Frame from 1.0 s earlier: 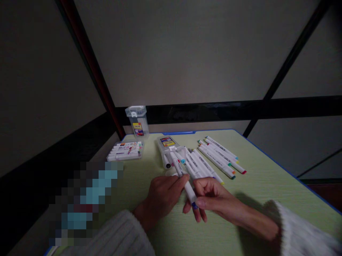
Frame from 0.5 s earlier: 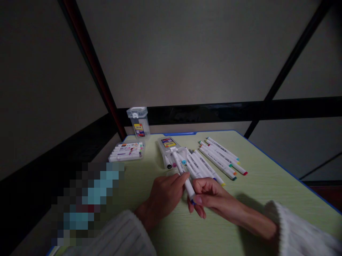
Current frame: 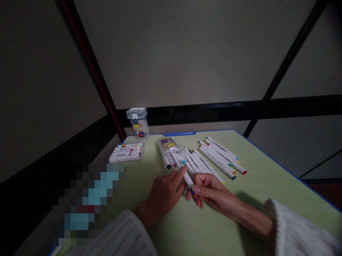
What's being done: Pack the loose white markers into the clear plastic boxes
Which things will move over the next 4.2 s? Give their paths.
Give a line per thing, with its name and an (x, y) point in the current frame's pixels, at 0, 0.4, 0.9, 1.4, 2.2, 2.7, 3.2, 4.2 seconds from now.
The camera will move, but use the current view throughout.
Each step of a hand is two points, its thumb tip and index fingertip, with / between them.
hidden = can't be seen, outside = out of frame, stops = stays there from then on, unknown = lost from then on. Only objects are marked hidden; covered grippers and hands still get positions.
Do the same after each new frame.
white marker with dark blue ends: (182, 171) (182, 168) (181, 168) (181, 168) (179, 168) (178, 167) (175, 166) (173, 166)
left hand: (183, 181)/(188, 168) (179, 178)/(184, 164) (176, 175)/(183, 165) (177, 176)/(183, 164) (176, 175)/(182, 164) (173, 174)/(179, 163) (172, 176)/(176, 161) (173, 174)/(179, 166)
right hand: (191, 189)/(199, 194) (191, 187)/(198, 191) (188, 186)/(195, 190) (188, 184)/(192, 188) (187, 184)/(191, 191) (186, 185)/(190, 190) (186, 187)/(183, 187) (187, 186)/(186, 188)

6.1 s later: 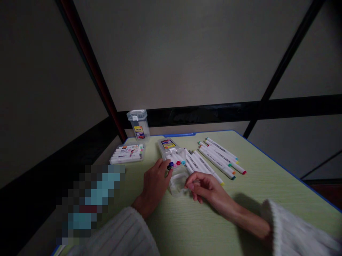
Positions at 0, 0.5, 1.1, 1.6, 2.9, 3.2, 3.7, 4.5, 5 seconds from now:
left hand: (169, 169)/(170, 162) (170, 170)/(171, 160) (170, 170)/(170, 160) (170, 169)/(171, 160) (172, 171)/(171, 180) stops
right hand: (185, 185)/(189, 189) (185, 186)/(188, 190) (185, 188)/(188, 190) (185, 188)/(188, 191) (186, 188)/(189, 194) (195, 179)/(194, 185) (210, 166)/(208, 169) (212, 168)/(216, 172) (212, 169)/(216, 172)

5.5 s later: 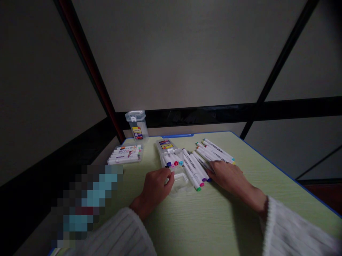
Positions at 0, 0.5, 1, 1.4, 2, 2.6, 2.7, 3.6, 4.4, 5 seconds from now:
white marker with yellow ends: (205, 166) (205, 164) (205, 159) (203, 156) (199, 153) (190, 163) (189, 164) (186, 174) (186, 181) (186, 183)
left hand: (171, 172)/(169, 182) (171, 172)/(169, 182) (171, 172)/(169, 182) (171, 172)/(169, 182) (171, 171)/(170, 180) (167, 168)/(167, 163) (167, 168)/(167, 160) (170, 164)/(171, 169) (177, 169)/(177, 183) (177, 170)/(177, 183)
right hand: (210, 169)/(214, 172) (210, 169)/(215, 173) (207, 164)/(212, 168) (205, 162)/(210, 164) (204, 163)/(206, 165) (199, 171)/(204, 172) (198, 171)/(204, 173) (195, 180)/(198, 177) (193, 186)/(196, 183) (193, 187)/(197, 186)

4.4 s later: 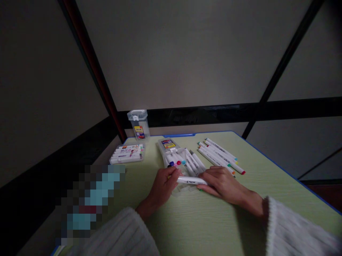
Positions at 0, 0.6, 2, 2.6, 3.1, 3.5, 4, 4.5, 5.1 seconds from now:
white marker with yellow ends: (192, 181) (192, 182) (191, 176) (190, 177) (190, 176) (187, 181) (194, 193) stops
left hand: (181, 169)/(181, 183) (181, 169)/(181, 182) (187, 181)/(189, 174) (187, 180)/(189, 175) (186, 178)/(186, 175) (190, 184)/(184, 179) (194, 199)/(196, 194) (198, 202)/(201, 201) (199, 201)/(201, 201)
right hand: (197, 186)/(200, 183) (197, 187)/(200, 185) (201, 179)/(200, 175) (201, 180)/(200, 176) (201, 178)/(199, 174) (199, 178)/(194, 171) (198, 180)/(191, 174) (196, 184)/(190, 177) (195, 185)/(185, 174)

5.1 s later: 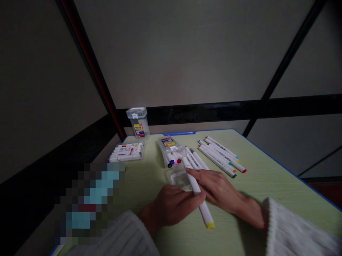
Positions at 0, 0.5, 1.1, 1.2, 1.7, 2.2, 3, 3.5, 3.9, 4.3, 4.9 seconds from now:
white marker with yellow ends: (198, 192) (192, 184) (190, 180) (189, 180) (187, 174) (185, 171) (185, 166) (183, 163) (180, 161) stops
left hand: (199, 200)/(201, 200) (193, 192)/(198, 189) (190, 189)/(196, 186) (190, 188)/(195, 185) (188, 183)/(192, 180) (186, 180)/(191, 176) (183, 181)/(192, 173) (182, 178)/(189, 168) (179, 175)/(186, 165) (179, 175)/(186, 166) (177, 174)/(183, 163)
right hand: (196, 184)/(185, 172) (198, 187)/(186, 177) (198, 188)/(186, 178) (198, 188)/(186, 178) (197, 188)/(188, 177) (198, 192)/(191, 185) (198, 184)/(192, 179) (194, 181)/(186, 173) (192, 182)/(183, 166) (193, 182)/(186, 169) (190, 186)/(184, 166)

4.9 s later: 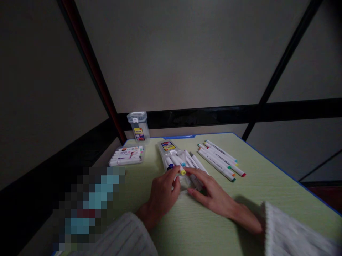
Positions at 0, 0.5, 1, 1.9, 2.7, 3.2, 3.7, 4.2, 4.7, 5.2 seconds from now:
left hand: (176, 178)/(182, 167) (175, 177)/(180, 164) (174, 177)/(178, 165) (174, 176)/(178, 165) (182, 183)/(182, 185) (186, 195)/(186, 193) (187, 195)/(187, 195) (184, 187)/(188, 180) (179, 179)/(182, 173) (179, 179)/(181, 181)
right hand: (189, 190)/(183, 170) (188, 191)/(183, 168) (189, 190)/(184, 169) (188, 193)/(180, 169) (205, 169)/(200, 170) (225, 155)/(223, 150) (222, 157)/(220, 155) (220, 158)/(218, 156) (220, 158)/(218, 155) (227, 154)/(226, 151)

